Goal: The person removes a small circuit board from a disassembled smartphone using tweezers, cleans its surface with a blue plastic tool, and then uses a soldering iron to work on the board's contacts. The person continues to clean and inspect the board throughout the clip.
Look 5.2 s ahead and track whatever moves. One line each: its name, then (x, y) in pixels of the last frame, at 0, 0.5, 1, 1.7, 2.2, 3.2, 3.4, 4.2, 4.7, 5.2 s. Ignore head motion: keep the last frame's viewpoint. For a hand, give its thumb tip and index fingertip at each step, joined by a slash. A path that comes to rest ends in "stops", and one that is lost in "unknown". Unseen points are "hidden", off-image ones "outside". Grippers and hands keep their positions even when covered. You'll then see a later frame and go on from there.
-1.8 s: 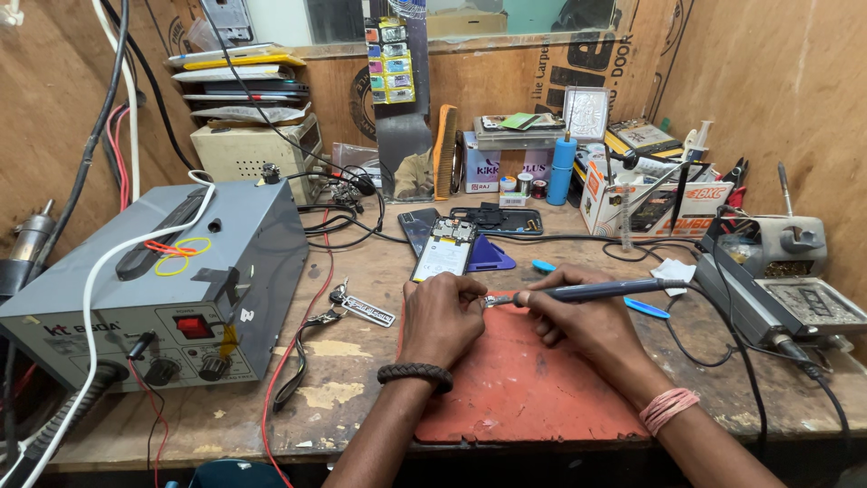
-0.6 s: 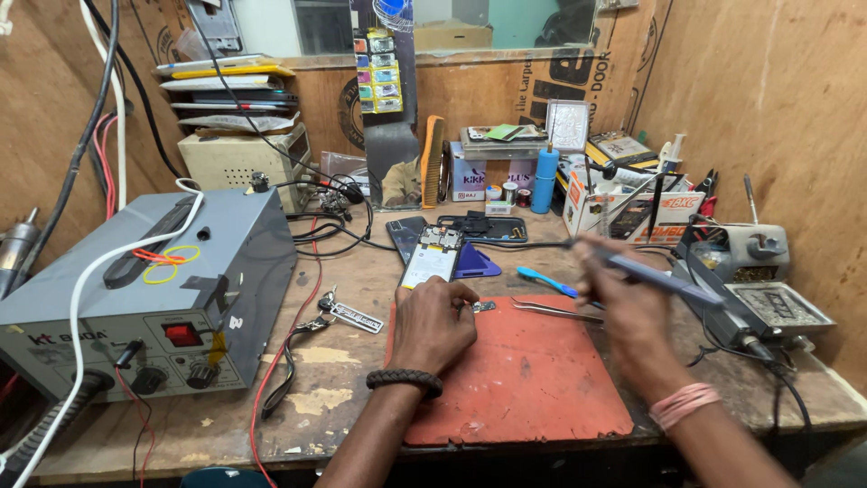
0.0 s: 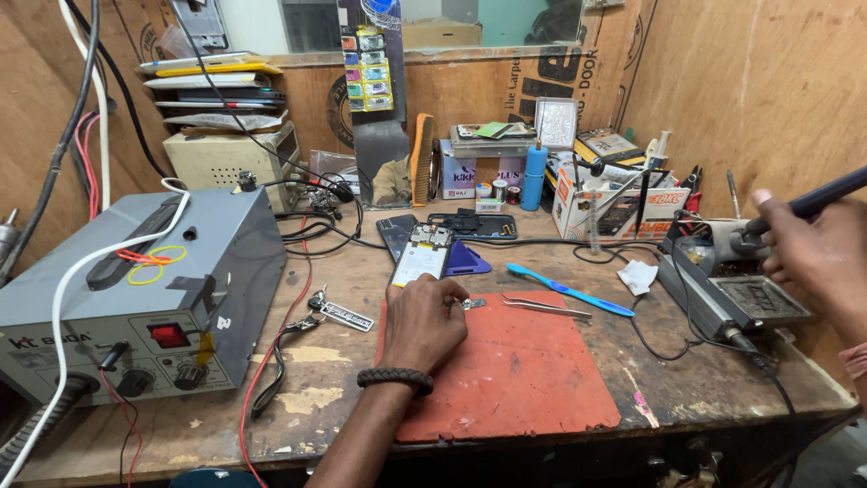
dark blue soldering iron: (805, 206) (796, 224) (785, 228) (761, 229) stops
small circuit board: (474, 304) (474, 303) (475, 302) (484, 302) (467, 286) (475, 293) (479, 294) (468, 289) stops
metal tweezers: (547, 308) (547, 308) (547, 308) (541, 307) (516, 280) (515, 285) (515, 291) (501, 297) stops
left hand: (454, 303)/(463, 299) (452, 305)/(463, 301) (454, 304)/(463, 300) (467, 307)/(470, 303) (464, 294)/(459, 279) (465, 302)/(467, 296) (465, 304)/(474, 289) (456, 296)/(460, 283) (452, 294)/(449, 293) (453, 291)/(456, 289)
right hand: (761, 196)/(765, 236) (755, 219)/(758, 231) (743, 235)/(749, 240) (536, 318)/(542, 298) (498, 283)/(511, 282) (505, 279)/(511, 279) (499, 285)/(510, 289) (492, 299)/(496, 285) (486, 297)/(485, 286) (481, 306)/(484, 288)

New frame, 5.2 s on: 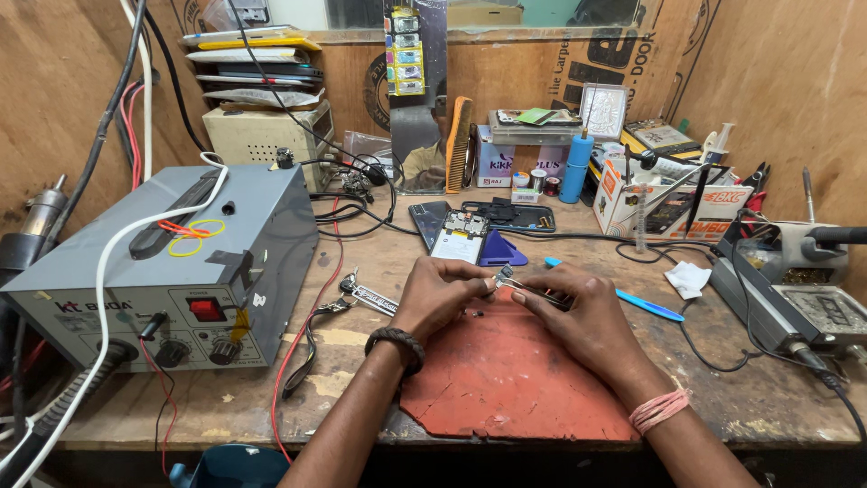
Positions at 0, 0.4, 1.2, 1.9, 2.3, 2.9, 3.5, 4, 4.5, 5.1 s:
right hand: (519, 300)/(523, 281) (522, 299)/(524, 281) (522, 297)/(526, 282) (525, 297)/(527, 286) (520, 299)/(523, 283) (521, 301)/(524, 285) (525, 295)/(528, 280) (521, 301)/(523, 282) (523, 300)/(526, 286) (531, 286)/(534, 271)

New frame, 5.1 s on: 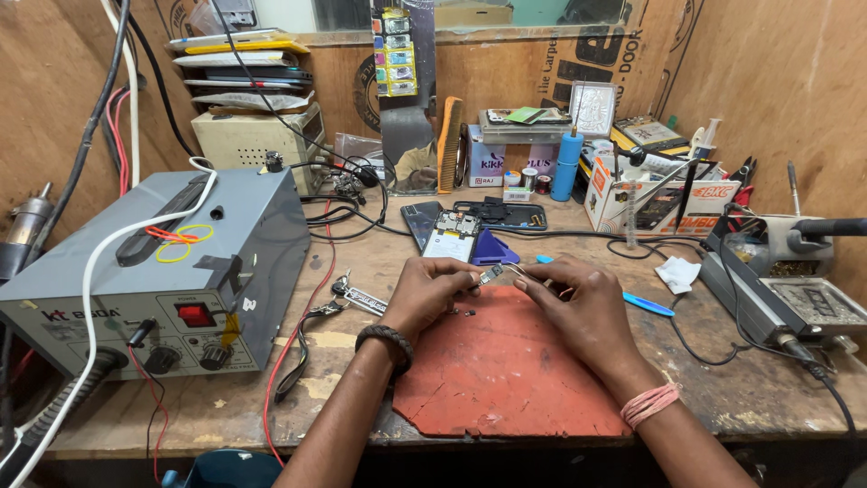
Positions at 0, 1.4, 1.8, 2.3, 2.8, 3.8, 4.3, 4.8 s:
right hand: (521, 284)/(525, 269) (519, 292)/(515, 270) (521, 295)/(514, 274) (522, 295)/(515, 276) (521, 285)/(519, 271) (523, 291)/(517, 275) (523, 288)/(520, 275) (513, 298)/(511, 280)

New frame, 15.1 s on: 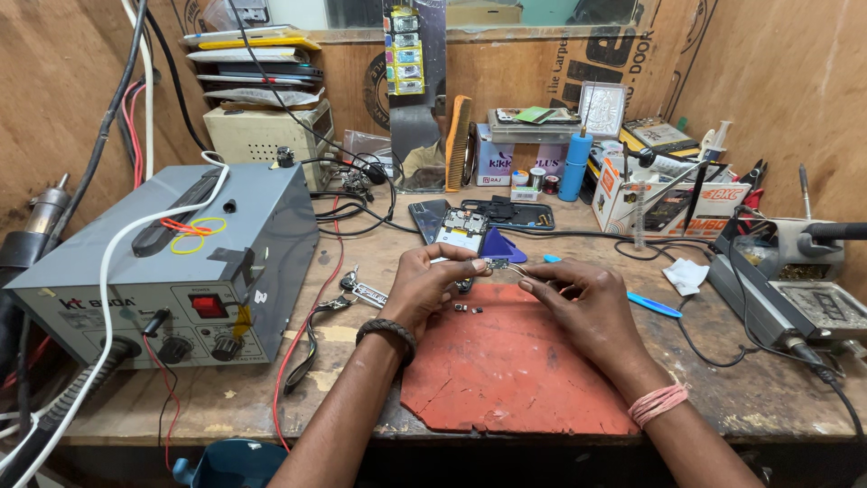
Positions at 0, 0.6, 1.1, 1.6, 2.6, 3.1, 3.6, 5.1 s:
left hand: (480, 265)/(472, 261) (480, 267)/(471, 263) (476, 268)/(479, 252) (475, 270)/(479, 260) (480, 276)/(483, 265) (486, 278)/(486, 269) stops

